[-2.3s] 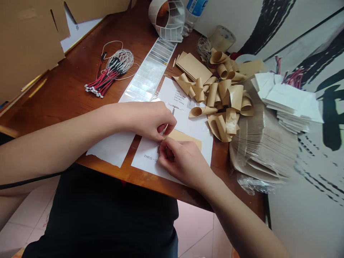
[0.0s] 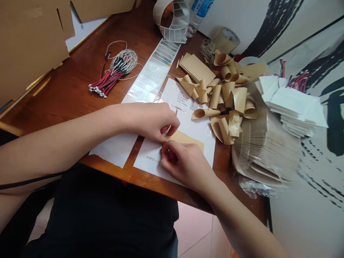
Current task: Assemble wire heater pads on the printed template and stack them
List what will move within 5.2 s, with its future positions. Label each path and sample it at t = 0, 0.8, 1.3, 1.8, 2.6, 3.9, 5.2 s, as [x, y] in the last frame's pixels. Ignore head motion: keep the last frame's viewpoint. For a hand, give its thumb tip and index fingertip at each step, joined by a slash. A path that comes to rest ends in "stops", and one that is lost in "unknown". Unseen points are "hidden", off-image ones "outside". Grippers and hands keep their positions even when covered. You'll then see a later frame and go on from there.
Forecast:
left hand: [162, 139]/[163, 139] [161, 139]/[164, 139] [162, 139]/[164, 139] [161, 139]/[164, 139] [162, 139]/[162, 139] [163, 148]/[166, 145] [165, 144]/[163, 143]
right hand: [165, 155]/[165, 158] [167, 155]/[166, 159] [167, 156]/[165, 160] [166, 156]/[165, 160] [167, 153]/[167, 154] [174, 148]/[184, 160] [167, 153]/[172, 158]

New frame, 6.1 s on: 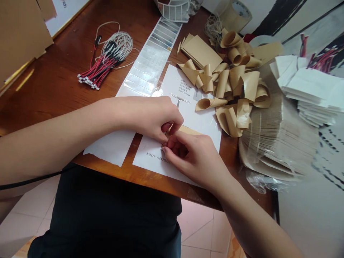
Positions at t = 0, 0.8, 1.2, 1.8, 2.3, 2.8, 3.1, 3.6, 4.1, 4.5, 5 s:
left hand: [164, 138]/[165, 138] [164, 138]/[164, 138] [164, 138]/[164, 137] [164, 139]/[165, 137] [164, 138]/[164, 137] [162, 138]/[164, 137] [162, 136]/[165, 136] [175, 126]/[170, 128] stops

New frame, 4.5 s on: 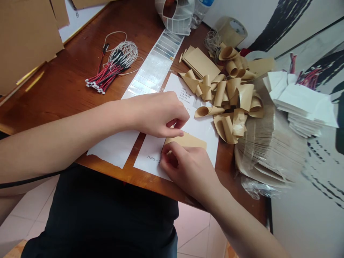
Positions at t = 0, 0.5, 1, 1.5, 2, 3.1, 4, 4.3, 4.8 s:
left hand: [177, 132]/[169, 133] [176, 132]/[168, 133] [176, 132]/[168, 133] [169, 137]/[170, 143] [161, 148]/[163, 152] [160, 146]/[163, 153] stops
right hand: [169, 155]/[167, 157] [171, 153]/[168, 157] [170, 153]/[168, 159] [173, 151]/[171, 155] [175, 153]/[176, 159] [172, 155]/[174, 162] [172, 154]/[172, 161] [172, 155]/[169, 159] [171, 154]/[169, 159]

